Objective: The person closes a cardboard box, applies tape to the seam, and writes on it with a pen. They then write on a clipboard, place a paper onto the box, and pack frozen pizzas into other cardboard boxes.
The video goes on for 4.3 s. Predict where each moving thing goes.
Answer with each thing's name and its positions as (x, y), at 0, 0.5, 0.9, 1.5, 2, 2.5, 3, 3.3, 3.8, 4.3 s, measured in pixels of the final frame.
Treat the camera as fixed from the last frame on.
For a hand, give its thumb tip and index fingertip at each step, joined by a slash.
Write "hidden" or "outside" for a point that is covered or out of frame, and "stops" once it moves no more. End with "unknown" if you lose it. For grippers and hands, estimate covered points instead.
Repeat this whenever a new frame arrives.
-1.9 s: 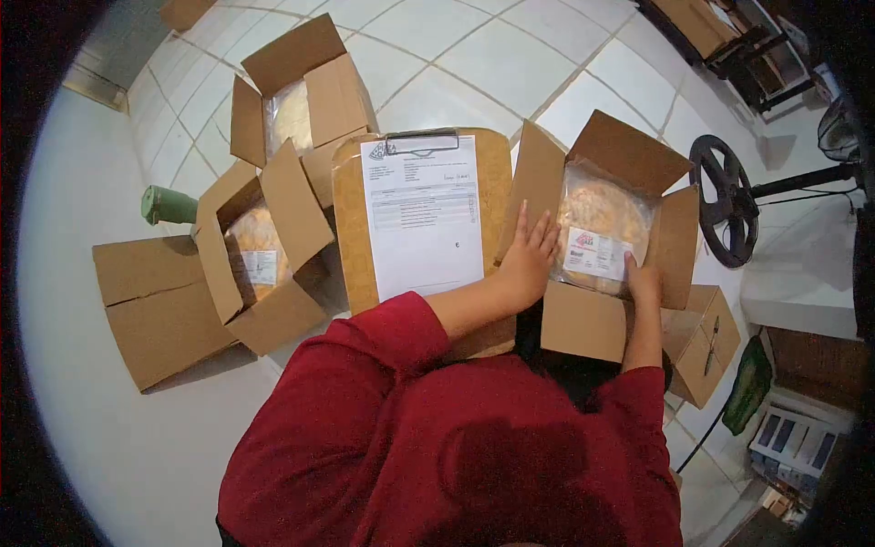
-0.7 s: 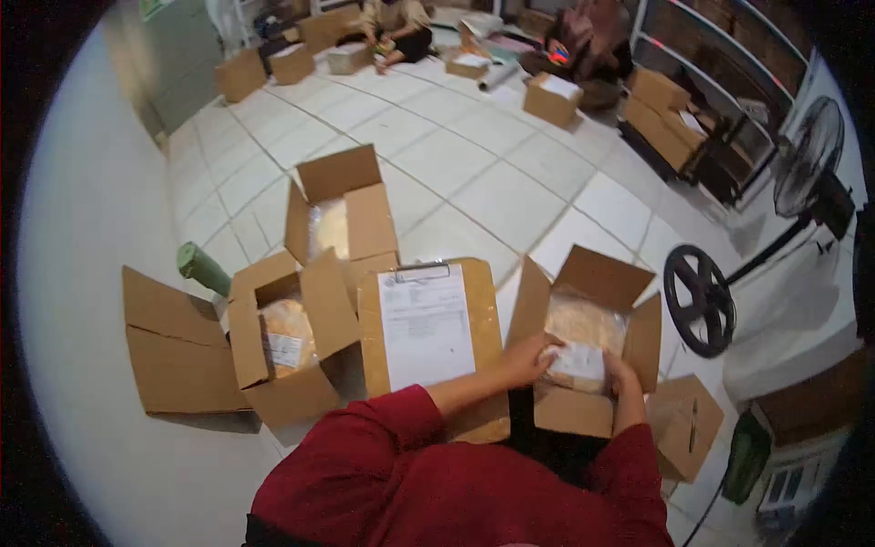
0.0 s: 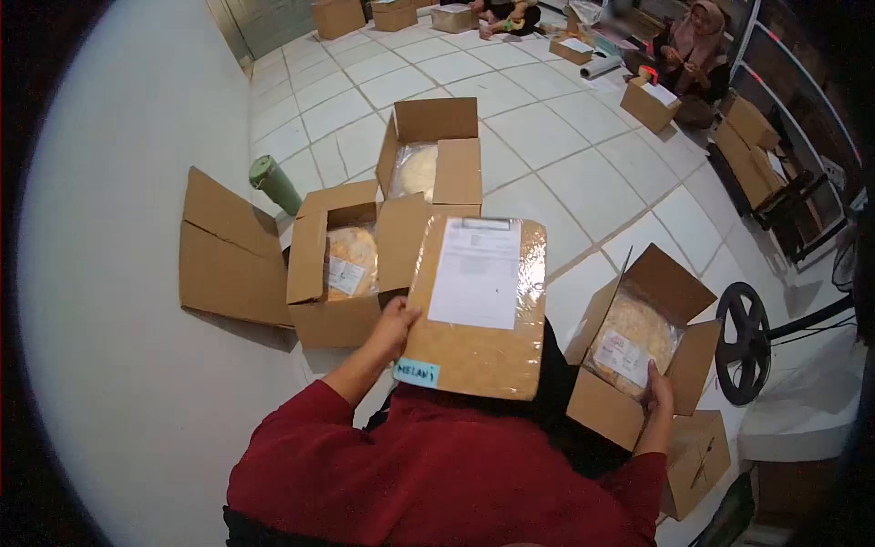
wooden clipboard with paper: (474, 304) (428, 219) (445, 216) stops
bagged beef pizza: (634, 342) (646, 342) (716, 319) (483, 351) (488, 350) (486, 350) (503, 399) (511, 407) (479, 408) hidden
bagged beef pizza: hidden hidden (632, 353) (626, 346) (627, 346) (685, 333) (494, 332) (501, 334) (493, 334) hidden
bagged beef pizza: hidden hidden hidden hidden hidden hidden (621, 353) (616, 349) (692, 340) (472, 359)
left hand: (420, 309)/(421, 307) (385, 224)/(375, 212) (499, 253)/(501, 236) (449, 309)/(450, 300) (446, 320)/(447, 306) (442, 309)/(445, 306) (409, 278)/(449, 291) (450, 291)/(449, 265) (451, 287)/(448, 264) unknown
right hand: (650, 361)/(641, 368) (665, 359)/(660, 357) (746, 355)/(750, 337) (647, 352)/(638, 368) (636, 363)/(641, 369) (700, 363)/(720, 356) (641, 347)/(639, 359) (626, 360)/(624, 368) (706, 360)/(733, 341) (530, 404)/(544, 374)

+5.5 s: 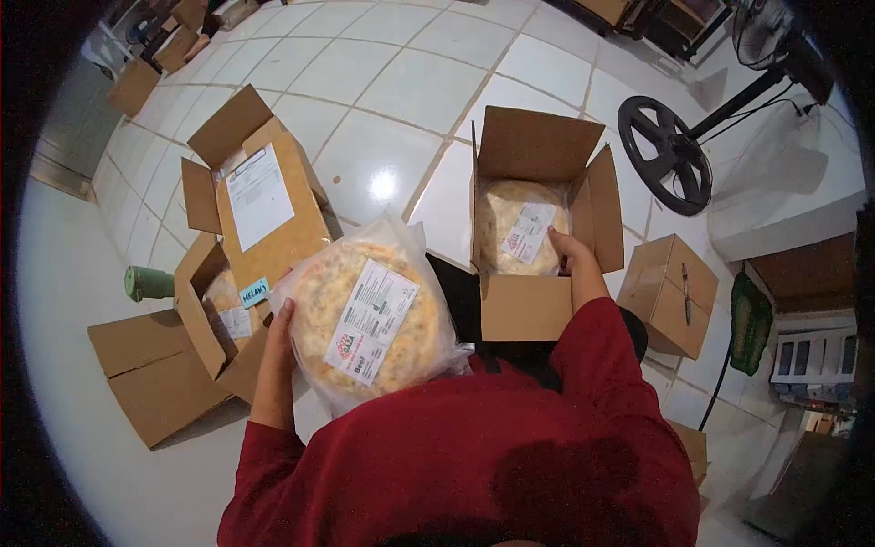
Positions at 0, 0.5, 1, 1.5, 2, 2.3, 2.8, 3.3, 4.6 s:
bagged beef pizza: (366, 317) (368, 314) (359, 309) (361, 315) (370, 315) (369, 315) (368, 315) (363, 310) (359, 344)
bagged pale pizza: (522, 228) (509, 199) (682, 281) (678, 298) (684, 305) (684, 305) (684, 305) (684, 305) hidden
bagged cheese pizza: hidden (542, 239) (542, 239) (542, 239) (542, 239) (520, 234) (525, 232) (620, 236) (692, 301)
left hand: (285, 299)/(300, 281) (292, 295)/(313, 289) (286, 287)/(313, 280) (285, 290)/(306, 282) (295, 287)/(310, 282) (293, 285)/(313, 281) (293, 289)/(314, 284) (293, 289)/(317, 282) (263, 323)/(306, 305)
right hand: (547, 226)/(545, 241) (495, 219)/(518, 207) (719, 333)/(711, 311) (685, 331)/(691, 336) (535, 185)/(540, 194) (537, 237)/(546, 243) (539, 230)/(541, 241) (635, 260)/(647, 244) (399, 330)/(414, 290)

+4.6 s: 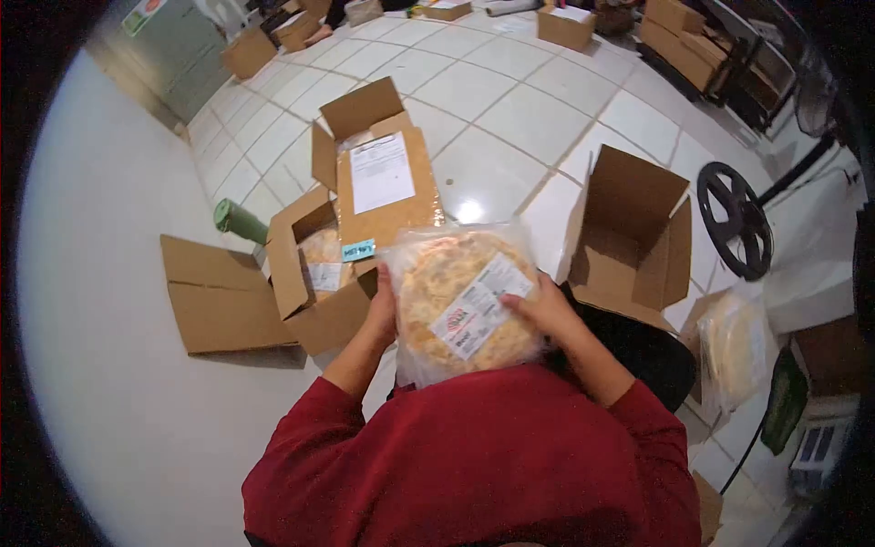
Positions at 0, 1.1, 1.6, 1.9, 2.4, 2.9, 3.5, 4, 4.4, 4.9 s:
open cardboard box: (629, 239) (629, 239) (629, 239) (629, 239) (629, 239) (616, 234) (625, 239) (605, 237) stops
bagged beef pizza: hidden hidden (471, 287) (471, 250) (679, 223) (619, 248) (659, 259) stops
bagged beef pizza: (465, 301) (475, 281) (643, 214) (623, 226) (623, 226) hidden hidden hidden hidden hidden
bagged cheese pizza: (734, 349) (734, 349) (734, 349) (734, 349) (734, 349) (734, 349) (735, 355) (757, 349) (708, 303) (632, 198)
bagged pale pizza: hidden hidden hidden hidden hidden hidden hidden hidden (763, 357) (724, 340)
left hand: (373, 266)/(413, 268) (376, 268)/(420, 263) (425, 293)/(430, 279) (408, 256)/(415, 241) (586, 170)/(554, 139) (580, 212)/(579, 172) (646, 318)/(662, 297) (676, 314)/(685, 295) (692, 284)/(683, 267) (622, 194)/(606, 175)
right hand: (501, 299)/(519, 272) (535, 304)/(540, 282) (671, 235)/(677, 227) (634, 228)/(650, 218) (711, 228)/(722, 214) (637, 261)/(643, 271) (744, 383)/(744, 398) (769, 383)/(778, 377) (760, 361)/(762, 354) (730, 366)/(739, 384)

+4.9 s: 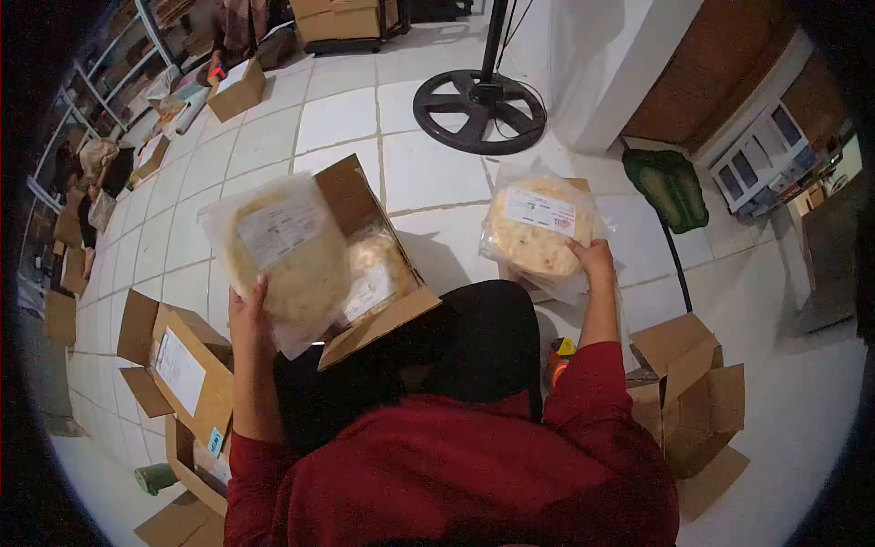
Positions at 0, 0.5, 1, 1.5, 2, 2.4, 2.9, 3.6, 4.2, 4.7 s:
bagged pale pizza: hidden hidden (527, 237) (550, 231) (554, 220) (491, 232) (472, 262) (347, 222) hidden hidden
bagged cheese pizza: (284, 260) (357, 275) hidden hidden hidden hidden hidden hidden hidden hidden
bagged pale pizza: (540, 227) (544, 212) (335, 247) (356, 268) (351, 272) (351, 272) (351, 272) (351, 272) hidden hidden
bagged pale pizza: hidden hidden hidden hidden hidden hidden (347, 280) (178, 312) (327, 274) hidden
left hand: (261, 279)/(253, 265) (309, 265)/(278, 238) (226, 287)/(218, 273) (354, 291)/(338, 264) (324, 327)/(311, 300) (370, 264)/(378, 233) (285, 311)/(300, 282) (176, 350)/(167, 337) (224, 282)/(201, 267) (345, 282)/(339, 255)
right hand: (564, 245)/(594, 243) (570, 232)/(582, 208) (379, 215)/(403, 173) (577, 251)/(592, 253) (581, 236)/(580, 231) (582, 268)/(557, 238) (569, 257)/(536, 238) (456, 192)/(445, 182) (435, 200)/(437, 173) (387, 283)/(367, 258)

